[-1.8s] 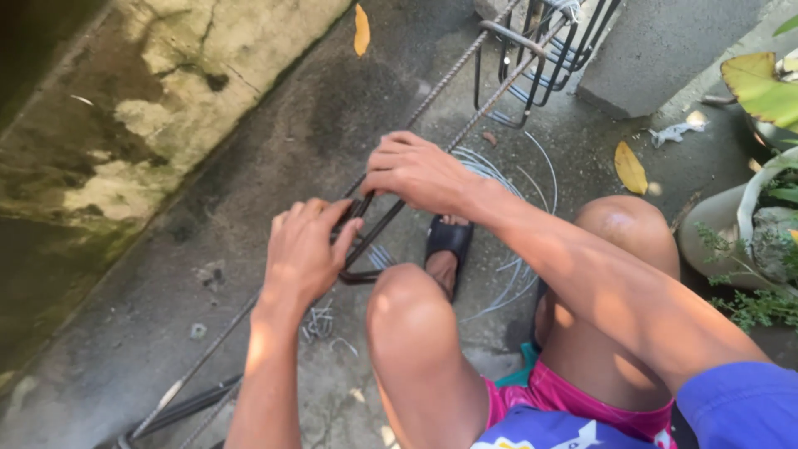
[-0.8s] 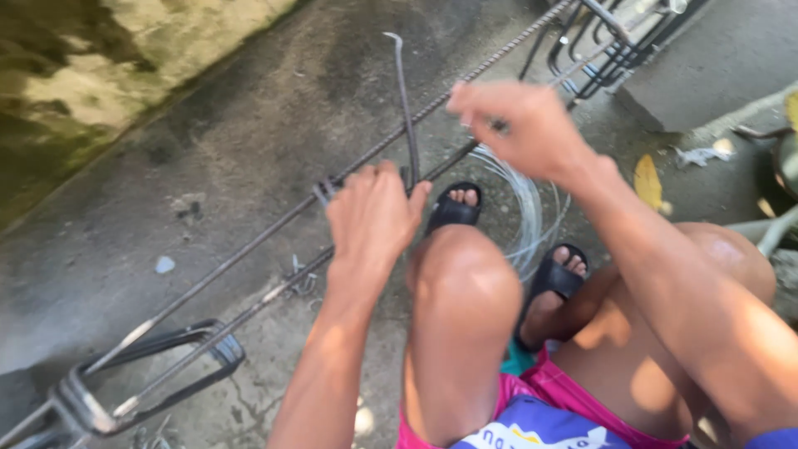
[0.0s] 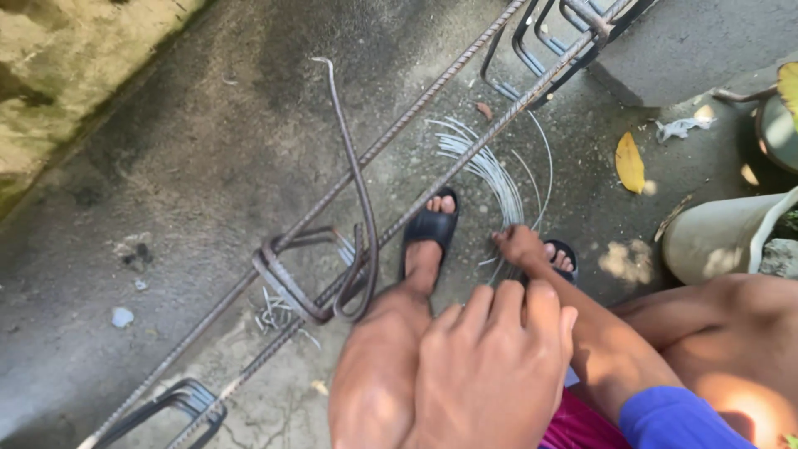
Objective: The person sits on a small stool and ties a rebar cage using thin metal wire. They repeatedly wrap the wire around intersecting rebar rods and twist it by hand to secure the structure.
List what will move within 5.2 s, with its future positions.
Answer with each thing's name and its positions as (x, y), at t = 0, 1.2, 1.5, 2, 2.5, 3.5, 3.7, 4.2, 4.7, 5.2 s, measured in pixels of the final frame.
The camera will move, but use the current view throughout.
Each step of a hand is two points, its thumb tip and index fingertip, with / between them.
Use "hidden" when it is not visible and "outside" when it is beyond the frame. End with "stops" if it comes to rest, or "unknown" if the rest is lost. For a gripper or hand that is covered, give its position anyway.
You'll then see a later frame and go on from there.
single strand of thin tie wire: hidden (611, 223) (642, 181) (535, 148) (646, 31) (470, 136) (479, 129) (474, 123) (487, 109) (670, 104)
left hand: (567, 303)/(536, 327) (498, 281)/(480, 211) (410, 266)/(432, 245) (282, 242)/(284, 228) (374, 278)/(393, 263) (524, 309)/(538, 283) (531, 310)/(545, 292) (524, 308)/(533, 276) (534, 307)/(537, 260) (556, 340)/(568, 336)
right hand: (493, 233)/(503, 243) (783, 301)/(777, 313) outside/(795, 257) (716, 288)/(661, 273) (744, 230)/(716, 199) (558, 256)/(532, 215) (549, 258)/(525, 221) (541, 268)/(514, 236) (538, 272)/(514, 236) (691, 285)/(579, 211)

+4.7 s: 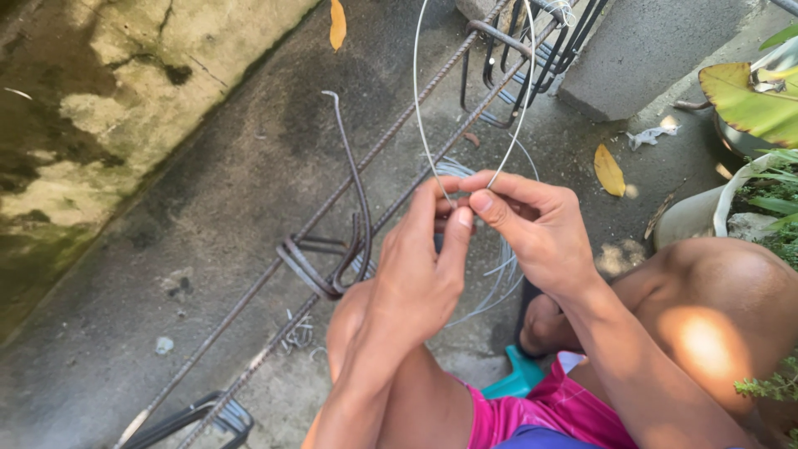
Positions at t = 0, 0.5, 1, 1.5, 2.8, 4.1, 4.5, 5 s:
single strand of thin tie wire: (415, 87) (514, 66) (516, 110) (511, 108) (577, 208) (531, 198) (570, 207) (538, 201)
left hand: (463, 213)/(466, 187) (488, 243)/(497, 241) (506, 262)/(514, 264) (515, 267)/(513, 287) (523, 316)/(502, 328) (502, 318)/(505, 340) (530, 354)/(531, 377) (524, 331)/(512, 348)
right hand: (472, 200)/(457, 182) (548, 171)/(492, 152) (626, 91)/(500, 106) (614, 87)/(490, 111) (641, 79)/(625, 145) (601, 98)/(540, 105) (652, 116)/(581, 115) (571, 116)/(552, 140)

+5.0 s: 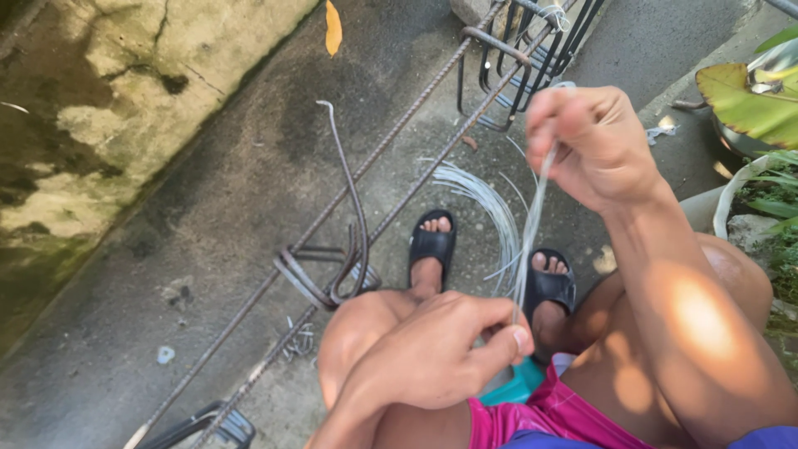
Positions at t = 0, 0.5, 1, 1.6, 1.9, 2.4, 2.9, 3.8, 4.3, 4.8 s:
single strand of thin tie wire: (536, 206) (493, 250) (496, 257) (522, 259) (517, 256) (518, 275) (509, 285) (497, 296) (514, 257) (481, 254)
left hand: (524, 337)/(513, 355) (505, 263)/(492, 294) (502, 265)/(513, 276) (520, 272)/(538, 273) (519, 269)/(536, 270) (519, 246)/(537, 274) (504, 241)/(523, 272) (485, 239)/(504, 271) (510, 260)/(525, 244) (491, 245)/(497, 226)
right hand: (567, 121)/(549, 145) (459, 182)/(445, 170) (449, 195)/(444, 212) (484, 140)/(510, 216) (470, 140)/(502, 213) (475, 160)/(513, 227) (478, 195)/(459, 197) (451, 220)/(439, 215) (479, 175)/(472, 167) (465, 192)/(461, 189)

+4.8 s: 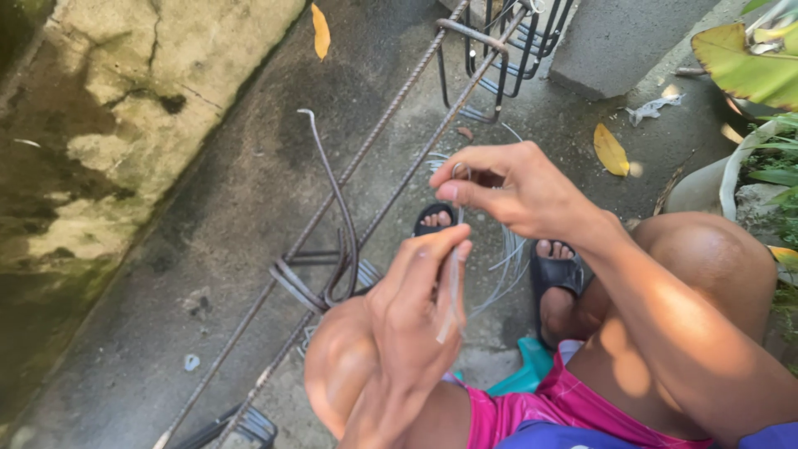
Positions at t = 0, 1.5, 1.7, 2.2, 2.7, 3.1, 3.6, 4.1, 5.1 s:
bent rebar tying hook: (343, 206) (341, 200) (335, 201) (402, 118) (432, 75) (504, 127) (493, 127) (461, 94) (451, 160)
single strand of thin tie wire: (455, 256) (546, 104) (586, 83) (603, 75) (609, 72) (606, 76) (604, 81) (608, 79) (503, 35)
left hand: (458, 249)/(463, 229) (346, 217)/(326, 226) (350, 224)/(343, 240) (415, 158)/(384, 148) (431, 122)/(423, 80) (504, 164)/(495, 128) (496, 153)/(476, 132) (441, 143)/(449, 99) (461, 196)/(429, 190)
right hand: (439, 193)/(436, 190) (549, 79)/(543, 72) (600, 50)/(594, 40) (634, 30)/(624, 24) (643, 27)/(635, 20) (645, 29)/(635, 24) (641, 37)/(635, 29) (643, 37)/(640, 29) outside

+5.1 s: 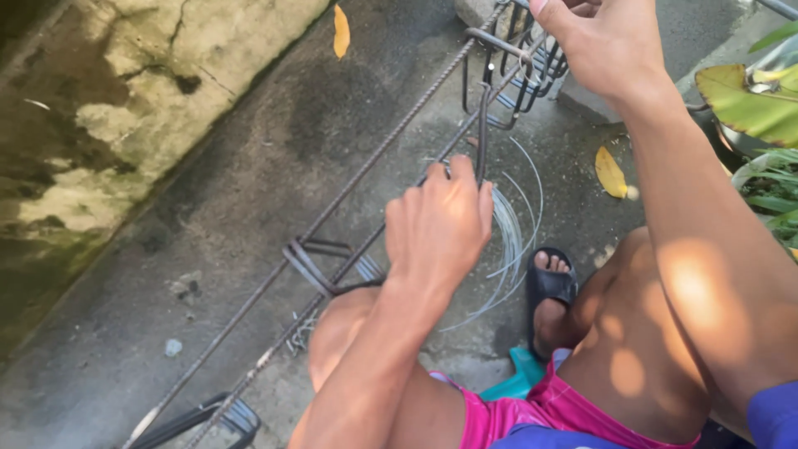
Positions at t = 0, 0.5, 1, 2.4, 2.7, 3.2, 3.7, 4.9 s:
bent rebar tying hook: (481, 156) (471, 156) (475, 138) (478, 97) (489, 94) (497, 97) (494, 96) hidden
single strand of thin tie wire: (539, 47) (536, 68) (534, 47) (530, 83) (526, 91) (529, 84) (527, 65) (563, 43)
left hand: (489, 190)/(459, 181) (479, 186)/(450, 184) (480, 171)/(454, 160) (471, 117)/(466, 109) (486, 117)/(479, 114) (497, 125)/(486, 112) (492, 129)/(480, 114) (524, 27)/(524, 32)
right hand: outside (535, 23)/(538, 44) outside (518, 127)/(520, 109) (521, 118)/(518, 111) (518, 93)/(518, 44) (523, 75)/(517, 47) (526, 64)/(528, 82)

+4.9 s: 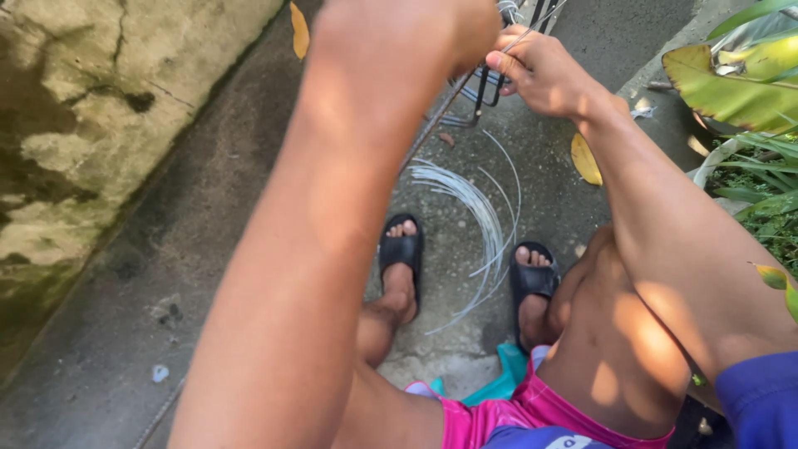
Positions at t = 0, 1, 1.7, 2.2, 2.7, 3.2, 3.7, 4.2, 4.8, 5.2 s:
bent rebar tying hook: hidden (426, 123) (445, 135) (466, 145) (483, 155) (461, 114) (461, 107) (457, 105) (410, 109) (408, 135)
single strand of thin tie wire: (521, 36) (486, 50) (490, 42) (488, 46) (486, 52) (485, 52) (483, 52) (481, 54) stops
left hand: (465, 36)/(466, 42) (417, 152)/(413, 127) (434, 162)/(455, 163) (472, 183)/(480, 184) (521, 262)/(520, 200) (544, 183)/(491, 131) (538, 174)/(475, 120) (539, 188)/(481, 136) (381, 71)/(373, 153) (324, 93)/(380, 155)
right hand: (484, 61)/(489, 79) (480, 30)/(479, 39) (467, 77)/(476, 39) (477, 58)/(482, 48) (487, 64)/(486, 49) (466, 73)/(477, 42) (443, 58)/(478, 43) (454, 45)/(474, 36) (454, 47)/(479, 36) (457, 54)/(478, 40)

